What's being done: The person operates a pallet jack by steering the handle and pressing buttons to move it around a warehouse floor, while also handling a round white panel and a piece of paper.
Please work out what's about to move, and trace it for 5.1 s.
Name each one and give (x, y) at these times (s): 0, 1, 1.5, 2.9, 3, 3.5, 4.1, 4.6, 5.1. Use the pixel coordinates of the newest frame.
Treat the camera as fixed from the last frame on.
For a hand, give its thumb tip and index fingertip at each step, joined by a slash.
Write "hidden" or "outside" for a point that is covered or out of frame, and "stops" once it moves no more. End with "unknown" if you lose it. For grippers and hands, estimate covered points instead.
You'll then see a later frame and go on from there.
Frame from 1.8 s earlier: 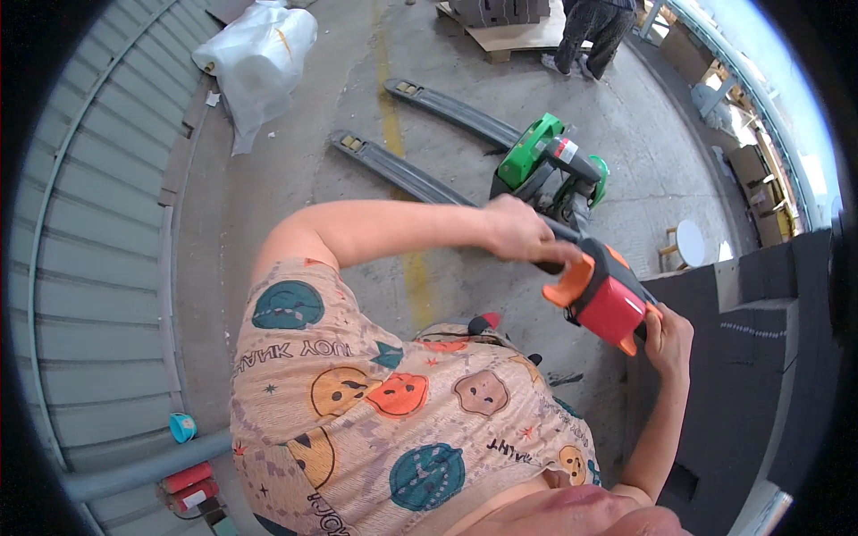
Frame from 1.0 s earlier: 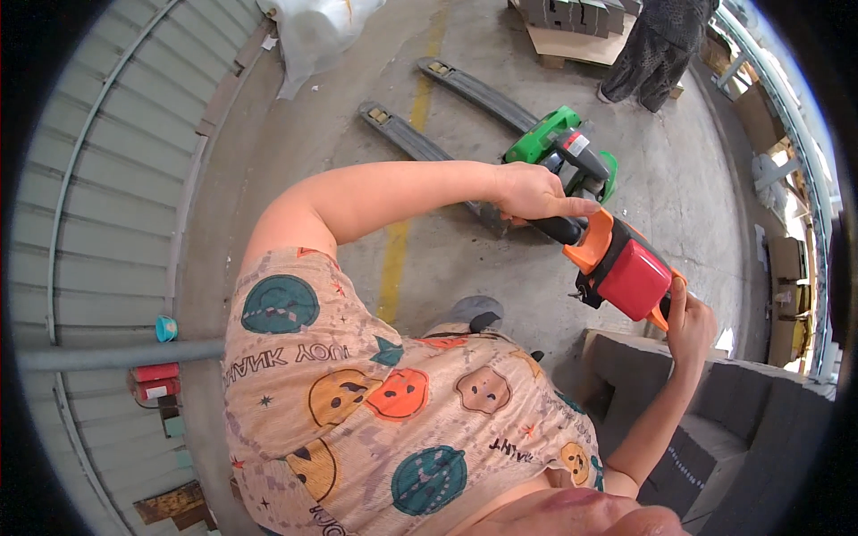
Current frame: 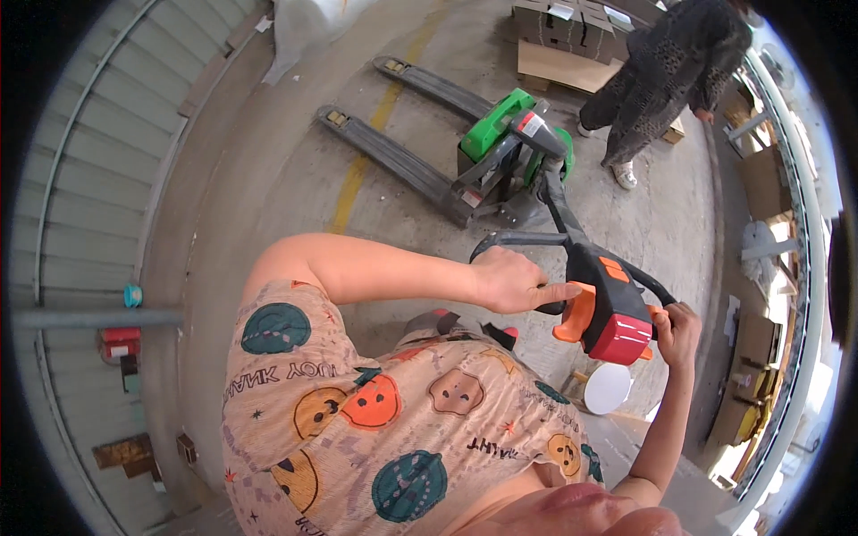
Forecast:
green electric pallet jack: (517, 145) (539, 87) (614, 33) outside outside outside outside outside (512, 11)
left hand: (571, 296)/(522, 302) (598, 258)/(546, 252) (660, 224)/(596, 214) (583, 108)/(544, 172) (579, 116)/(534, 187) (417, 96)/(390, 140) (189, 82)/(208, 113) outside/(357, 30) (476, 165)/(448, 206)
right hand: (653, 312)/(663, 322) (671, 266)/(678, 272) (720, 233)/(727, 226) (685, 71)/(696, 80) (686, 70)/(697, 80) (603, 70)/(626, 102) (319, 76)/(382, 107) (620, 34)/(635, 96) (657, 264)/(661, 270)

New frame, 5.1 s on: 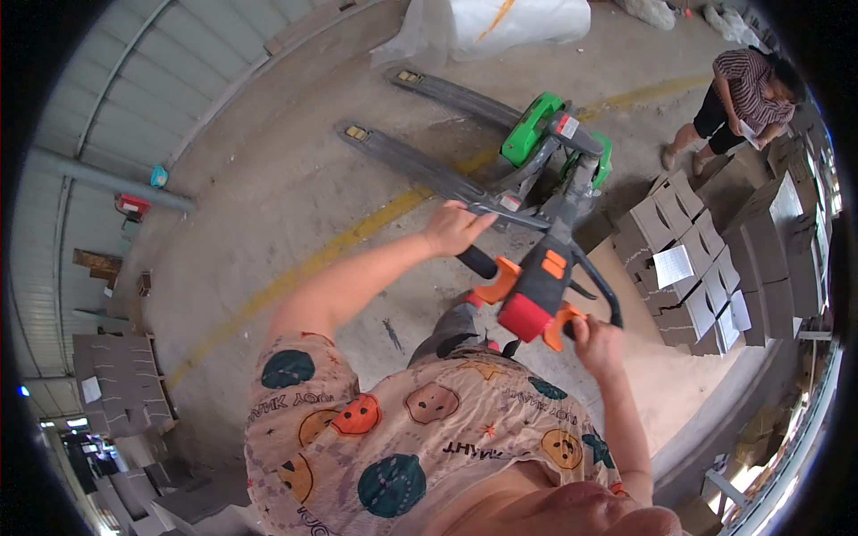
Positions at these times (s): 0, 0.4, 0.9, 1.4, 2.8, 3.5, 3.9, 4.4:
green electric pallet jack: (558, 142) (588, 95) (565, 133) (555, 122) hidden outside outside (734, 221)
left hand: (494, 222)/(475, 235) (638, 213)/(590, 199) (573, 220)/(535, 231) (536, 186)/(502, 203) unknown
right hand: (575, 318)/(583, 326) (702, 246)/(702, 252) (649, 257)/(654, 281) (619, 215)/(627, 235) unknown

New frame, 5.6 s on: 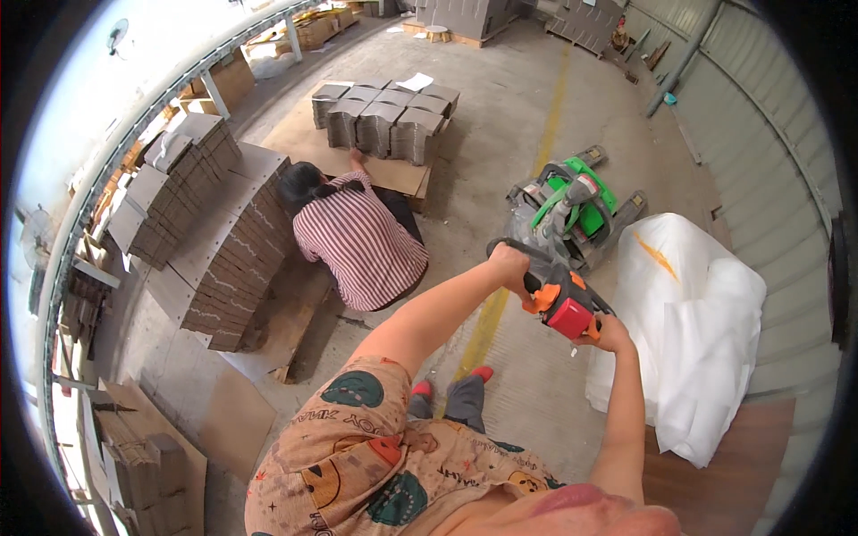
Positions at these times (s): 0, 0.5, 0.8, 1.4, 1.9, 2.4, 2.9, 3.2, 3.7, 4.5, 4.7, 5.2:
green electric pallet jack: (571, 204) (560, 223) (545, 233) (532, 302) (497, 373) (518, 386) (543, 356) (541, 366) (544, 339) (579, 311) (585, 305) (572, 289)
left hand: (526, 308)/(511, 281) (501, 359)/(482, 328) (488, 393)/(466, 362) (544, 477)/(507, 430) (532, 526)/(491, 475) (453, 457)/(428, 415) (424, 454)/(406, 417) (429, 333)/(396, 335) (413, 210)/(390, 208) (458, 321)/(457, 311) (502, 368)/(496, 357) (525, 451)/(507, 437)
right hand: (577, 344)/(591, 328) (558, 387)/(577, 371) (553, 417)/(571, 399) (611, 485)/(620, 465) outside/(602, 517) (503, 535)/(516, 516) (467, 524)/(479, 517) (423, 488)/(427, 488) (384, 368)/(359, 396) (511, 433)/(514, 436) (557, 461)/(566, 461) (596, 473)/(601, 473)

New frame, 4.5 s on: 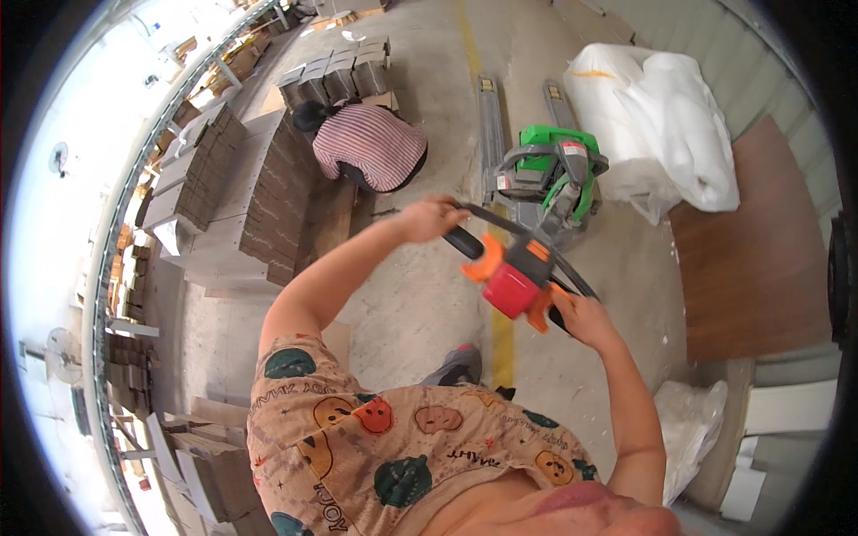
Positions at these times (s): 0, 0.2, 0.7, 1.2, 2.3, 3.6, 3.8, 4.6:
green electric pallet jack: (556, 166) (560, 160) (543, 155) (514, 112) (508, 107) (471, 72) (474, 61) (482, 33)
left hand: (461, 222)/(458, 218) (518, 245)/(510, 242) (574, 310)/(553, 308) (553, 242)/(507, 235) (607, 246)/(573, 258) (498, 182)/(474, 194) (436, 153)/(412, 167) (513, 89)/(486, 105)
right hand: (553, 297)/(560, 306) (610, 313)/(619, 313) (653, 318)/(659, 318) (625, 228)/(633, 234) (656, 225)/(663, 235) (564, 168)/(577, 170) (514, 150)/(531, 159) (563, 100)/(570, 110)

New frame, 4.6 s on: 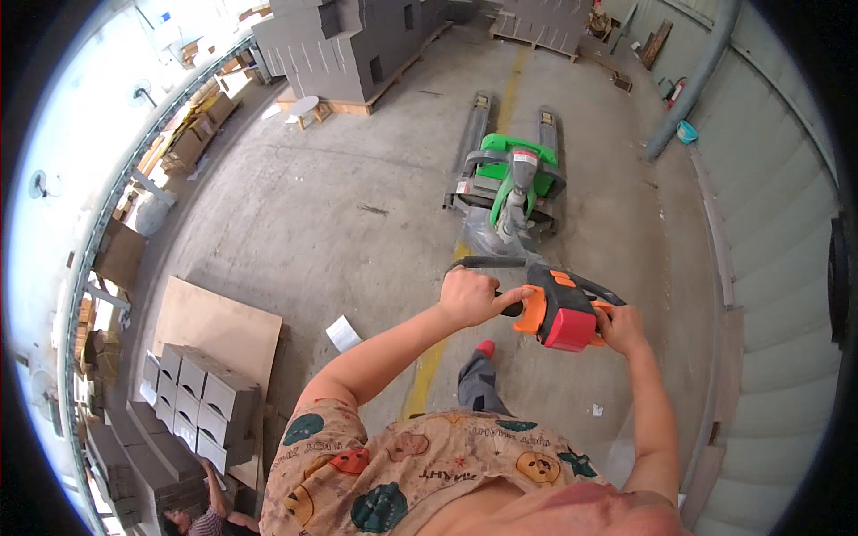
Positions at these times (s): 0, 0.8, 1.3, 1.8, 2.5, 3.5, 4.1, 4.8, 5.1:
green electric pallet jack: (517, 172) (517, 138) (509, 119) (511, 102) (522, 82) (516, 70) (513, 72) (511, 57) (507, 61)
left hand: (526, 296)/(483, 300) (516, 237)/(479, 248) (545, 245)/(513, 252) (503, 191)/(476, 202) (470, 120)/(448, 129) (469, 122)/(449, 121) (495, 143)/(466, 149) (497, 134)/(471, 138) (502, 136)/(474, 144)
right hand: (589, 310)/(594, 316) (583, 254)/(589, 260) (596, 248)/(609, 253) (561, 207)/(574, 216) (528, 143)/(541, 164) (519, 151)/(536, 164) (553, 180)/(562, 192) (557, 156)/(573, 163) (559, 159)/(571, 174)

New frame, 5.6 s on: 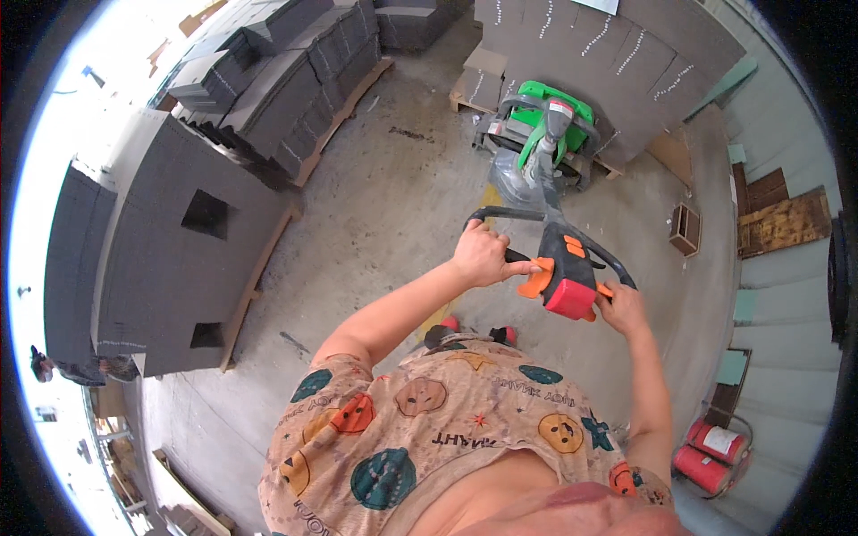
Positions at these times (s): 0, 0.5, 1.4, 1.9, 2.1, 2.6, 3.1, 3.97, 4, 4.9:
green electric pallet jack: (551, 123) (565, 142) (569, 122) (558, 124) (573, 124) (577, 129) (556, 128) (491, 132) (500, 129) (517, 124)
pallet stacked with gray cardboard and a paper label: (603, 64) (603, 64) (603, 64) (620, 66) (630, 74) (628, 97) (628, 97) (549, 62) (555, 60) (567, 52)
left hand: (532, 275)/(494, 251) (508, 259)/(488, 225) (518, 270)/(499, 239) (525, 265)/(497, 230) (531, 264)/(504, 228) (531, 256)/(512, 221) (513, 251)/(501, 217) (434, 223)/(436, 216) (438, 220)/(441, 213) (440, 217)/(441, 209)
right hand: (594, 296)/(608, 293) (584, 246)/(575, 235) (599, 234)/(576, 234) (604, 223)/(581, 228) (610, 225)/(586, 227) (616, 262)/(608, 252) (582, 279)/(585, 260) (520, 286)/(536, 269) (523, 284)/(539, 266) (523, 279)/(539, 264)

